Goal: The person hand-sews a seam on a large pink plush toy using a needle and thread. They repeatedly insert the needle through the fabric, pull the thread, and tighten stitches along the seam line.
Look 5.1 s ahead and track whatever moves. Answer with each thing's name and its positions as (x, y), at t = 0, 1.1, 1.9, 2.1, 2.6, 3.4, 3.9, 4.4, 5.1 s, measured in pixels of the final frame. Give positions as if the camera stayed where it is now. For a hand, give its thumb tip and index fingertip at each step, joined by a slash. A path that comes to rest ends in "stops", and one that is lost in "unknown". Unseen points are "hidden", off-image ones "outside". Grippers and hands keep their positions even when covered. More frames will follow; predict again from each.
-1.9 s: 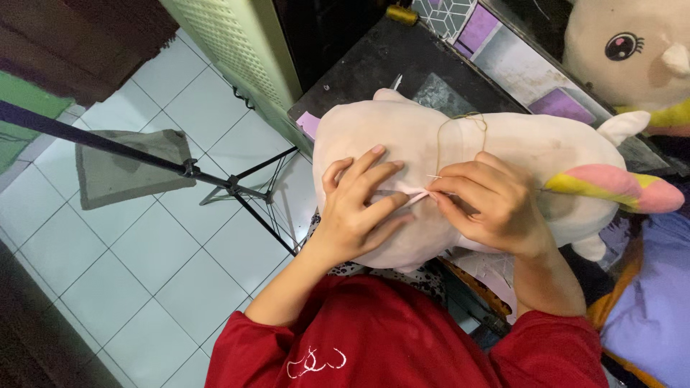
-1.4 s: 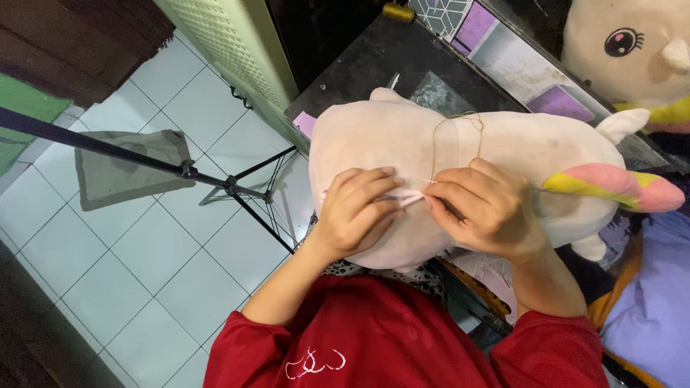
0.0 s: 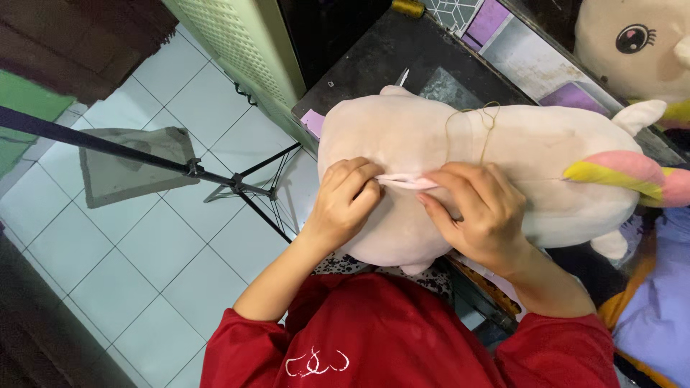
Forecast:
sewing needle with gold thread: (442, 169) (441, 175) (438, 171) (438, 174) (454, 173) (452, 170) (441, 174) (421, 180) (413, 185)
left hand: (379, 193)/(372, 187) (376, 193)/(373, 185) (409, 197)/(421, 178) (406, 196)/(417, 179) (399, 207)/(412, 182) (393, 199)/(408, 193) (392, 200)/(407, 192) (399, 198)/(405, 188) (400, 191)/(404, 183)
right hand: (424, 192)/(429, 175) (435, 189)/(437, 184) (435, 187)/(435, 179) (437, 188)/(436, 181) (492, 179)/(468, 175) (449, 187)/(437, 181) (445, 190)/(430, 184) (435, 188)/(418, 187) (428, 192)/(416, 190)

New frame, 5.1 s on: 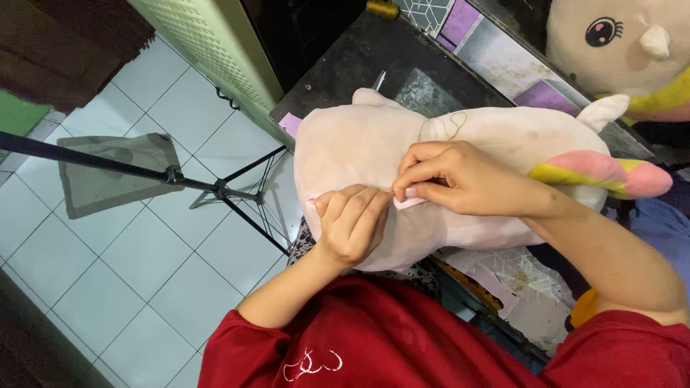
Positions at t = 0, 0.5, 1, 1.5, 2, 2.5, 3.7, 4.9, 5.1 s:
sewing needle with gold thread: (396, 190) (404, 178) (404, 168) (406, 162) (402, 179) (397, 191) (396, 201) (419, 204) (437, 262)
right hand: (411, 197)/(398, 195) (415, 181)/(399, 160) (409, 208)/(399, 161) (423, 182)/(404, 167) (419, 184)/(407, 168) (404, 211)/(397, 198) (410, 218)/(402, 209) (430, 214)/(434, 209) (460, 275)/(456, 267)

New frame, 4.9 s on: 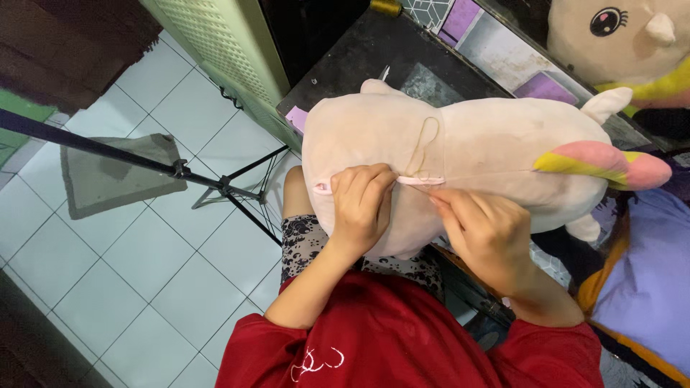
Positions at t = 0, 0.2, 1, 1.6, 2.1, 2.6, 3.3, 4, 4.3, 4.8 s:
sewing needle with gold thread: (427, 193) (444, 250) (421, 225) (495, 209) (419, 188) (412, 187) (410, 181) (402, 185) (403, 182) (405, 172)
right hand: (438, 203)/(441, 197) (467, 262)/(464, 254) (423, 226)/(428, 217) (519, 211)/(495, 201) (430, 185)/(437, 180) (422, 194)/(427, 191) (418, 186)/(426, 189) (411, 185)/(409, 182) (411, 228)/(415, 191) (403, 200)/(417, 175)

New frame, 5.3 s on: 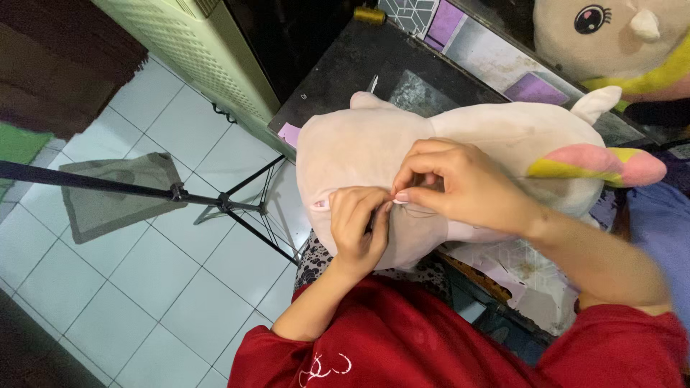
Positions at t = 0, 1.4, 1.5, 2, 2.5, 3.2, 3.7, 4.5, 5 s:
sewing needle with gold thread: (395, 191) (462, 55) (488, 27) (404, 174) (408, 179) (421, 180) (422, 185) (415, 180) (413, 184)
left hand: (390, 199)/(388, 194) (389, 201)/(388, 197) (389, 201)/(387, 197) (387, 202)/(388, 198) (389, 199)/(386, 193) (382, 215)/(372, 207) (379, 213)/(378, 201) (385, 213)/(379, 206) (392, 212)/(396, 189)
right hand: (403, 202)/(400, 192) (487, 64)/(477, 64) (502, 55)/(496, 55) (420, 185)/(410, 174) (408, 212)/(408, 191) (415, 197)/(418, 191) (416, 195)/(418, 192) (406, 204)/(409, 188) (408, 197)/(411, 190)

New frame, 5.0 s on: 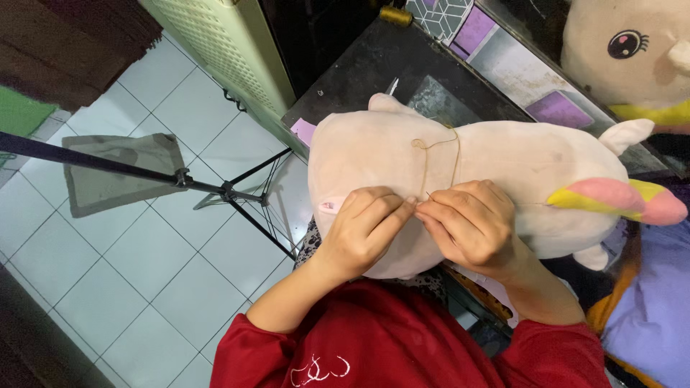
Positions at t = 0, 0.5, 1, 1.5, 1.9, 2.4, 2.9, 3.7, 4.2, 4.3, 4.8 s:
sewing needle with gold thread: (428, 195) (431, 202) (427, 200) (417, 203) (409, 198) (405, 197) (410, 182) (408, 212) stops
left hand: (403, 223)/(410, 200) (396, 225)/(403, 209) (397, 224)/(403, 214) (395, 226)/(402, 208) (397, 214)/(398, 203) (395, 211)/(392, 198) (398, 213)/(399, 204) (399, 207)/(402, 199) stops
right hand: (421, 208)/(425, 202) (442, 206)/(434, 199) (438, 211)/(426, 201) (443, 217)/(417, 202) (429, 199)/(407, 197) (421, 197)/(407, 194) (424, 177)/(411, 162) (413, 193)/(411, 185) (414, 218)/(405, 218) (421, 222)/(411, 217) (420, 224)/(412, 214)

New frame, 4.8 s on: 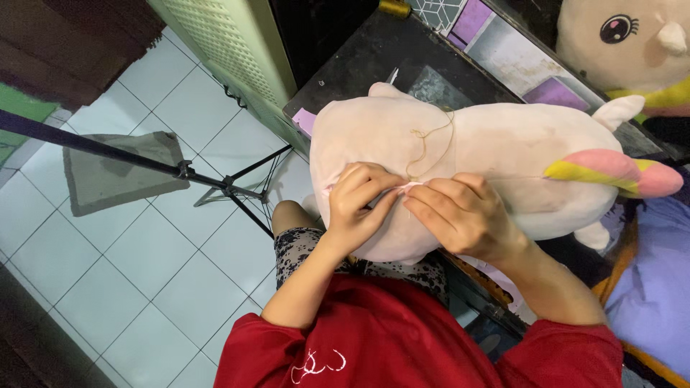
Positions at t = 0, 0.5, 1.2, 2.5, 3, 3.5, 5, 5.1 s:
sewing needle with gold thread: (406, 192) (477, 254) (421, 196) (519, 212) (423, 191) (417, 189) (414, 198) (411, 197)
right hand: (418, 206)/(411, 196) (509, 265)/(515, 254) (423, 202)/(427, 196) (521, 216)/(529, 214) (427, 196)/(428, 175) (429, 199)/(431, 199) (418, 194)/(424, 193) (414, 200)/(424, 192)

